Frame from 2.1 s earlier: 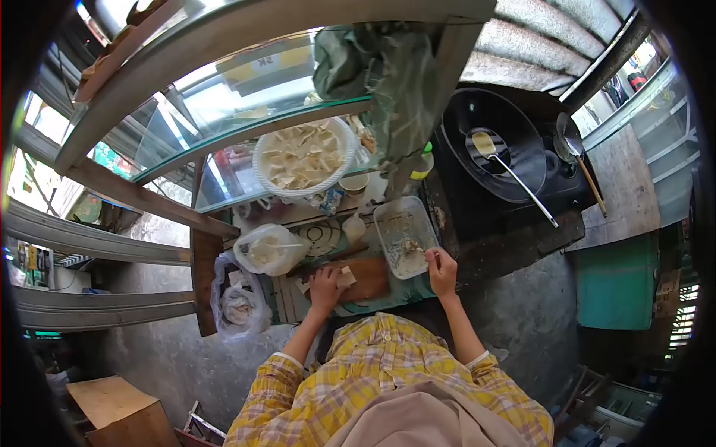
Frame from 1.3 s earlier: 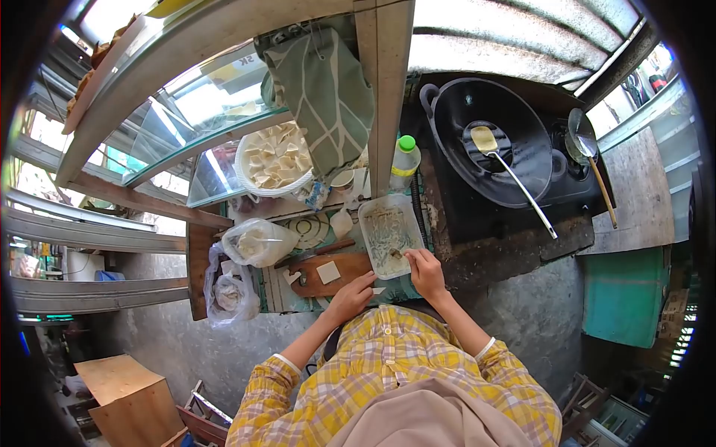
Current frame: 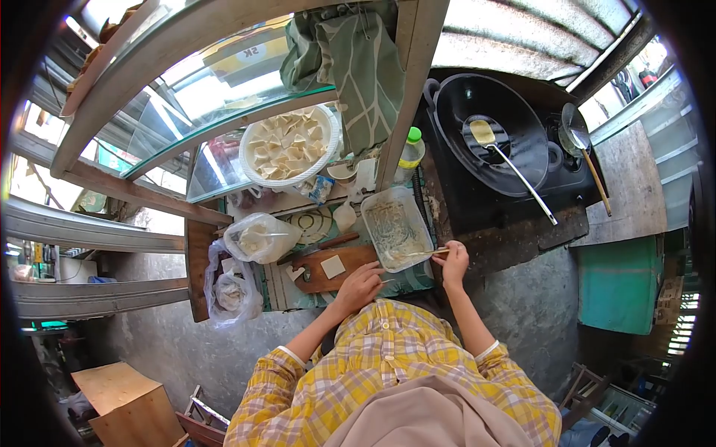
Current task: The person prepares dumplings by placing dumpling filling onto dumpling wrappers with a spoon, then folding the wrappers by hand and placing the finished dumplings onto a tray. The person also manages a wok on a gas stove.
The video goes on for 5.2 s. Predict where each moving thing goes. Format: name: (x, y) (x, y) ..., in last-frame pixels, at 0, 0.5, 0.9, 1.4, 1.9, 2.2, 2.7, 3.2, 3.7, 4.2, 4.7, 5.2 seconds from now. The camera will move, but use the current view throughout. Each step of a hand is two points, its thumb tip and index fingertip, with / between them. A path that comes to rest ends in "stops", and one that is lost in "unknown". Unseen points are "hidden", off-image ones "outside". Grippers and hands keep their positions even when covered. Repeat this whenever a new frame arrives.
small gold metal spoon: (418, 254) (437, 221) (434, 221) (436, 246) (437, 264) (434, 268) (435, 258) (449, 226) hidden hidden hidden hidden
square dumpling wrapper: (386, 280) (394, 230) (396, 234) (392, 242) (387, 246) (383, 249) (376, 243) (351, 228) (394, 244) (398, 253) (413, 230) (402, 241)
left hand: (382, 284)/(377, 281) (382, 226)/(393, 222) (378, 230)/(400, 229) (369, 235)/(396, 237) (361, 238)/(387, 243) (359, 240)/(381, 244) (355, 236)/(379, 236) (335, 226)/(350, 219) (380, 237)/(394, 229) (389, 235)/(397, 224) (399, 252)/(393, 224) (395, 252)/(391, 231)
right hand: (453, 241)/(446, 245) (489, 235)/(479, 230) (500, 246)/(490, 240) (499, 296)/(489, 285) (492, 321)/(486, 306) (489, 321)/(485, 309) (493, 317)/(489, 302) (489, 235)/(485, 227) (410, 252)/(424, 219) (405, 259)/(420, 217) (423, 235)/(445, 201) (411, 244)/(458, 201)

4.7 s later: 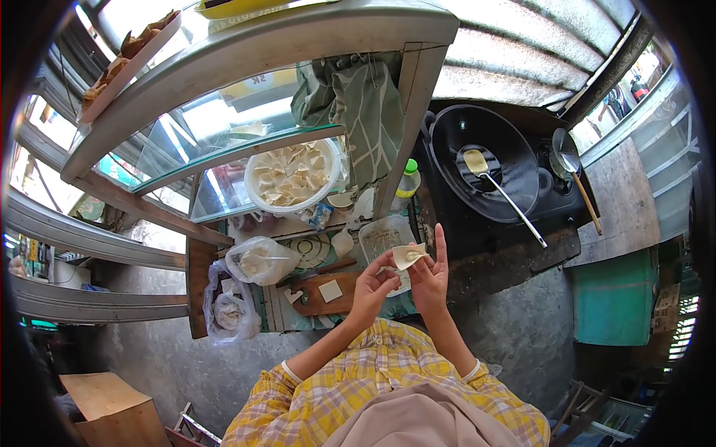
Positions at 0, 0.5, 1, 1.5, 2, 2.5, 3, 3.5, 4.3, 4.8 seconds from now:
small gold metal spoon: hidden hidden hidden hidden hidden hidden hidden hidden (400, 279) (401, 261)
square dumpling wrapper: (408, 256) (398, 266) (398, 280) (391, 285) (390, 287) (365, 289) (300, 202) (286, 165) hidden hidden
left hand: (396, 276)/(390, 250) (392, 276)/(389, 257) (386, 289)/(386, 268) (386, 291)/(383, 277) (387, 292)/(380, 281) (365, 291)/(356, 283) (282, 259)/(277, 246) (274, 274)/(275, 269) (333, 300)/(326, 284) (331, 296)/(325, 290)
right hand: (418, 260)/(438, 229) (407, 269)/(450, 229) (406, 282)/(467, 234) (394, 293)/(459, 239) (395, 290)/(440, 255) (368, 291)/(406, 273) (305, 203)/(317, 183) (290, 166)/(289, 153) (414, 274)/(419, 265) (411, 263)/(410, 262)

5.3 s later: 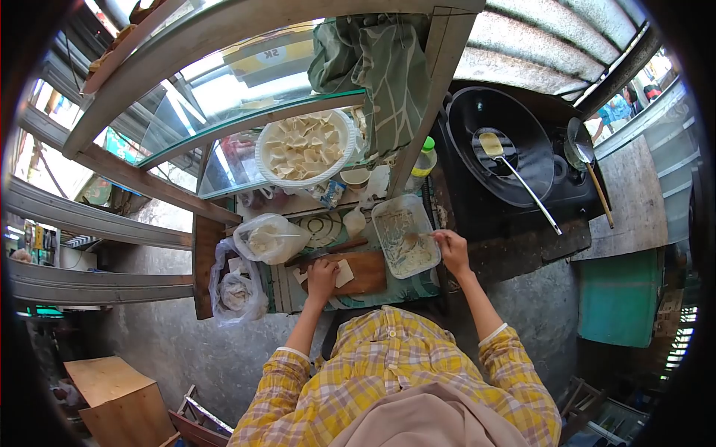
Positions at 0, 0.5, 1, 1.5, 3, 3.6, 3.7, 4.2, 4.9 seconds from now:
small gold metal spoon: (422, 236) (418, 246) (419, 242) (420, 230) (403, 242) (404, 248) (413, 231) (411, 245) (402, 250)
left hand: (338, 271)/(336, 268) (352, 269)/(347, 262) (402, 280)/(377, 243) stops
right hand: (436, 237)/(433, 237) (434, 240)/(432, 241) (435, 234)/(431, 237) (434, 224)/(431, 225) (416, 225)/(414, 227) (415, 231)/(411, 233) (422, 219)/(420, 223) (421, 228)/(421, 233) (409, 238)/(410, 240)

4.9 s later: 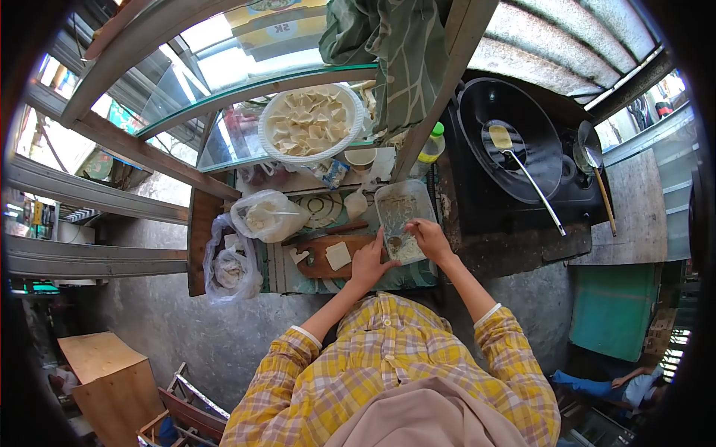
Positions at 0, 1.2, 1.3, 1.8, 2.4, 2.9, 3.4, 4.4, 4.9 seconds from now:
small gold metal spoon: (403, 236) (409, 244) (414, 243) (411, 246) (415, 248) (432, 240) (416, 248) (426, 253) (427, 253)
left hand: (399, 266)/(381, 226) (398, 268)/(381, 228) (398, 269)/(380, 227) (399, 272)/(381, 233) (399, 270)/(382, 233) (365, 262)/(353, 237) (343, 264)/(335, 247) (335, 257)/(334, 252) (339, 254)/(337, 251)
right hand: (411, 224)/(411, 227) (422, 225)/(418, 236) (439, 218)/(430, 230) (424, 231)/(421, 238) (438, 228)/(428, 242) (469, 230)/(452, 237) (434, 240)/(426, 245) (455, 246)/(439, 251) (457, 255)/(442, 255)

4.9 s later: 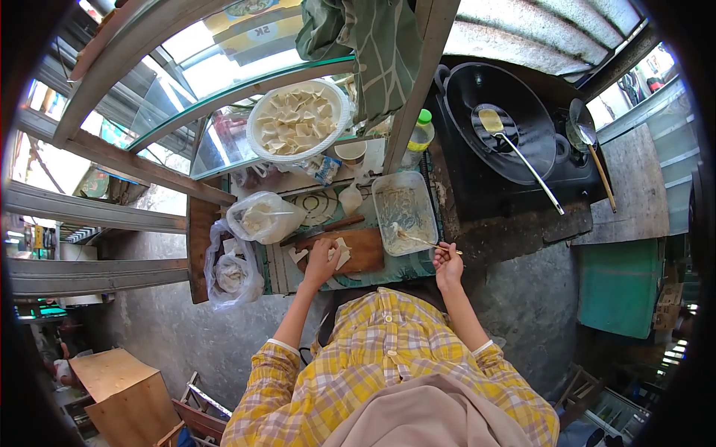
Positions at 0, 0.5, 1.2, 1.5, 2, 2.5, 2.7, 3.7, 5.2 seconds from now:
small gold metal spoon: (425, 242) (436, 219) (443, 233) (448, 235) (454, 239) (459, 245) (459, 246) hidden (408, 234)
square dumpling wrapper: (339, 253) (394, 222) (417, 229) (423, 233) (424, 235) (429, 239) (427, 241) (418, 231) (481, 239)
left hand: (337, 249)/(335, 247) (383, 217)/(396, 215) (398, 218)/(414, 221) (402, 221)/(417, 226) (404, 225)/(418, 228) (409, 228)/(425, 232) (409, 230)/(424, 234) (401, 220)/(415, 225) (455, 248)/(460, 237)
right hand: (455, 242)/(440, 244) (487, 233)/(474, 233) (490, 241)/(483, 246) (494, 244)/(486, 251) (503, 246)/(493, 255) (510, 255)/(499, 263) (508, 258)/(497, 266) (412, 268)/(420, 244) (470, 254)/(496, 238)

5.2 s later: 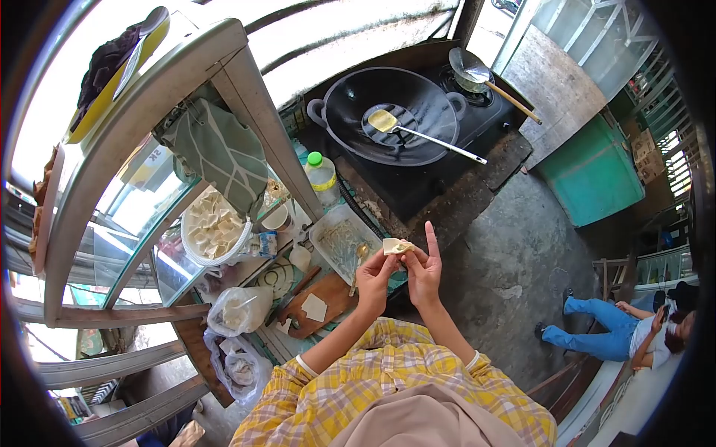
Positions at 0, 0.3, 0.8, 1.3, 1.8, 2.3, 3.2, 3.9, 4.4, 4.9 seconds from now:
square dumpling wrapper: (395, 246) (395, 249) (392, 255) (380, 259) (309, 281) (214, 221) hidden hidden hidden hidden
left hand: (393, 257)/(394, 245) (393, 259)/(392, 244) (386, 265)/(385, 254) (376, 270)/(372, 261) (309, 285)/(298, 278) (242, 306)/(230, 299) (298, 280)/(304, 276) (341, 321)/(346, 317) (421, 327)/(423, 327) (413, 304)/(411, 304)
right hand: (408, 254)/(428, 225) (407, 254)/(438, 220) (400, 258)/(438, 219) (387, 259)/(427, 211) (316, 279)/(330, 234) (216, 223)/(212, 209) (427, 227)/(430, 223) (440, 190)/(440, 188) (440, 193)/(440, 192) (440, 197)/(441, 188)

